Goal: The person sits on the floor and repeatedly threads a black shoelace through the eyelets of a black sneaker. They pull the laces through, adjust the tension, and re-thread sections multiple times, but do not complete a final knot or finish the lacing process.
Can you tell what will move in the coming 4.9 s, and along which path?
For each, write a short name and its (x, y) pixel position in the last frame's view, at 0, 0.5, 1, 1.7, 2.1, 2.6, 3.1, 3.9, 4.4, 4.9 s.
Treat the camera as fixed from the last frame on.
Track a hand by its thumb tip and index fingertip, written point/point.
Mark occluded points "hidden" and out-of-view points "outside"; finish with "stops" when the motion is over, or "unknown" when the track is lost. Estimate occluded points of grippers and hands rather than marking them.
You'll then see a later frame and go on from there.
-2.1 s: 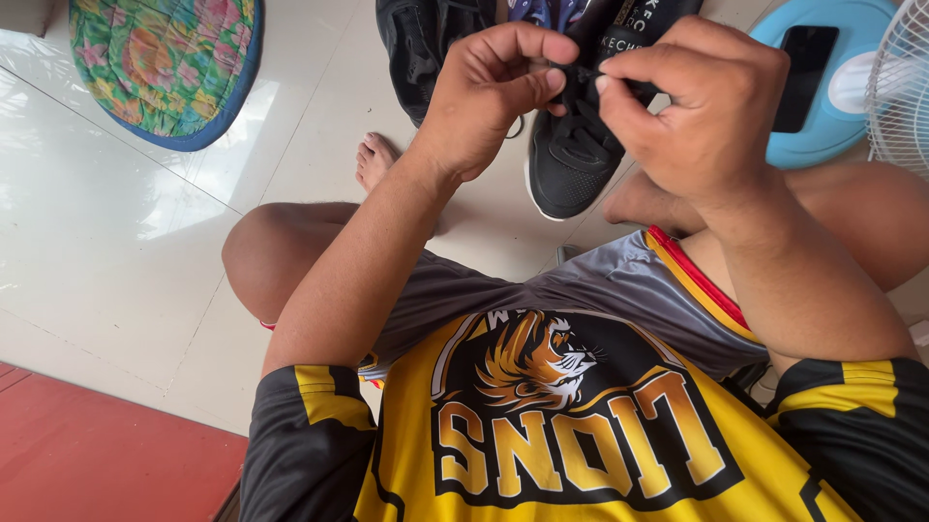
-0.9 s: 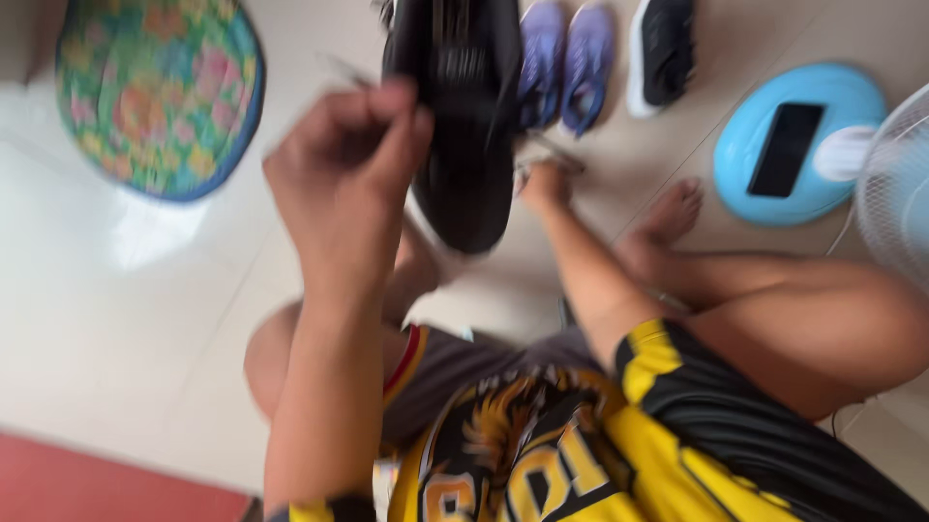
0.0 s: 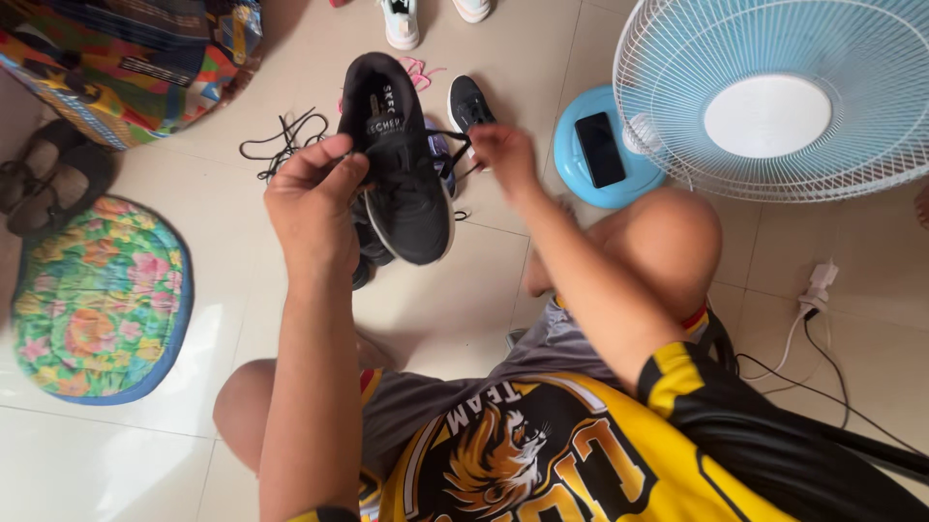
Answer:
black sneaker with white sole: (396, 160) (510, 149) (525, 183) (523, 183) (520, 187) (517, 186) (520, 180) (517, 186) (521, 211) (519, 208)
black shoelace: (436, 157) (523, 175) (508, 199) (506, 208) (507, 214) (504, 215) (506, 216) (508, 223) (513, 236) (508, 233)
left hand: (357, 155)/(346, 141) (472, 148)/(464, 123) (506, 202)/(500, 168) (503, 209)/(498, 168) (502, 209)/(498, 170) (501, 209)/(498, 167) (503, 212)/(499, 171) (502, 207)/(504, 183) (496, 200)/(492, 161) (501, 202)/(496, 161)
right hand: (469, 131)/(463, 125) (569, 137)/(567, 129) (520, 192)/(522, 190) (517, 195)/(509, 193) (524, 197)/(512, 193) (517, 196)/(508, 191) (518, 201)/(508, 194) (518, 202)/(533, 209) (529, 190)/(547, 195) (515, 196)/(524, 205)

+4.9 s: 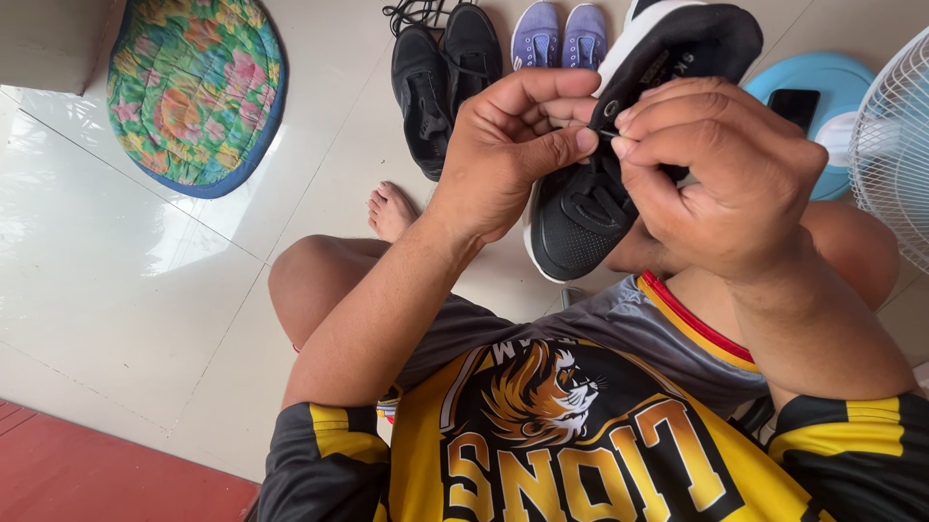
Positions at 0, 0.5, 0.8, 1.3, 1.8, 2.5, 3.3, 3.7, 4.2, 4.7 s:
black sneaker with white sole: (613, 148) (610, 146) (611, 125) (613, 96) (600, 151) (593, 152) (587, 139) (600, 163) (601, 158) (599, 168)
black shoelace: (602, 177) (599, 185) (599, 176) (612, 121) (584, 176) (579, 177) (587, 161) (600, 171) (600, 166) (590, 188)
left hand: (582, 136)/(590, 81) (583, 143)/(596, 98) (591, 141)/(597, 101) (602, 113)/(603, 71) (564, 115)/(569, 66) (571, 125)/(569, 78) (581, 155)/(584, 102) (575, 157)/(605, 95) (563, 154)/(583, 121) (574, 149)/(573, 137)
right hand: (620, 131)/(639, 144) (624, 129)/(653, 150) (634, 124)/(656, 155) (626, 91)/(656, 119) (618, 110)/(648, 120) (596, 122)/(597, 116) (592, 121)/(608, 123) (616, 93)/(627, 94) (636, 86)/(648, 84) (610, 109)/(624, 107)

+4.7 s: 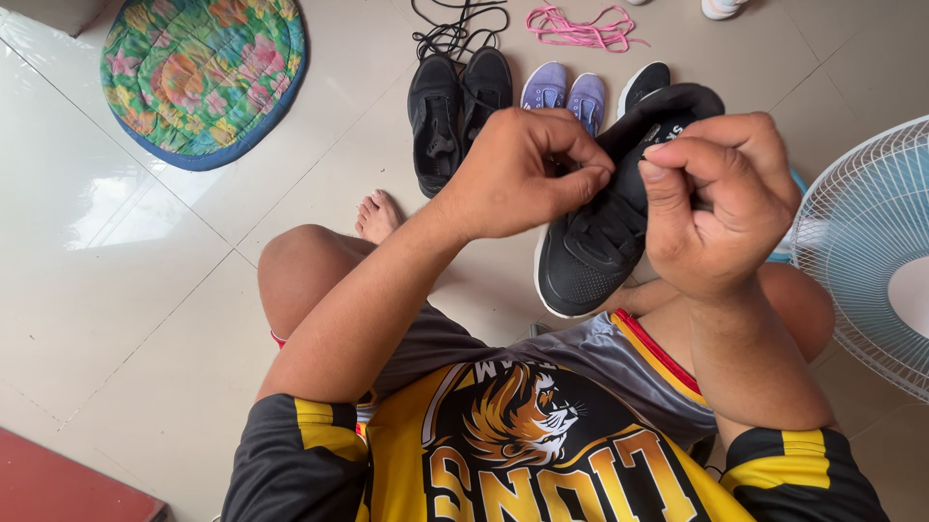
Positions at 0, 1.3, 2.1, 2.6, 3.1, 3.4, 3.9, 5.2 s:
black sneaker with white sole: (620, 200) (614, 180) (629, 156) (628, 166) (636, 178) (637, 161) (641, 172) (648, 172)
black shoelace: (611, 215) (605, 211) (610, 205) (619, 208) (644, 236) (651, 222) (647, 246) (657, 237)
left hand: (602, 178)/(602, 168) (601, 161)/(598, 129) (612, 170)/(611, 141) (619, 177)/(621, 150) (635, 224)/(668, 149) (630, 225)/(645, 194) (620, 243)/(636, 215) (636, 239)/(643, 207)
right hand: (646, 150)/(660, 151) (624, 175)/(630, 169) (629, 168)/(645, 187) (627, 179)/(649, 204) (683, 201)/(729, 230) (663, 203)/(709, 233) (652, 235)/(702, 231) (673, 213)/(732, 209)

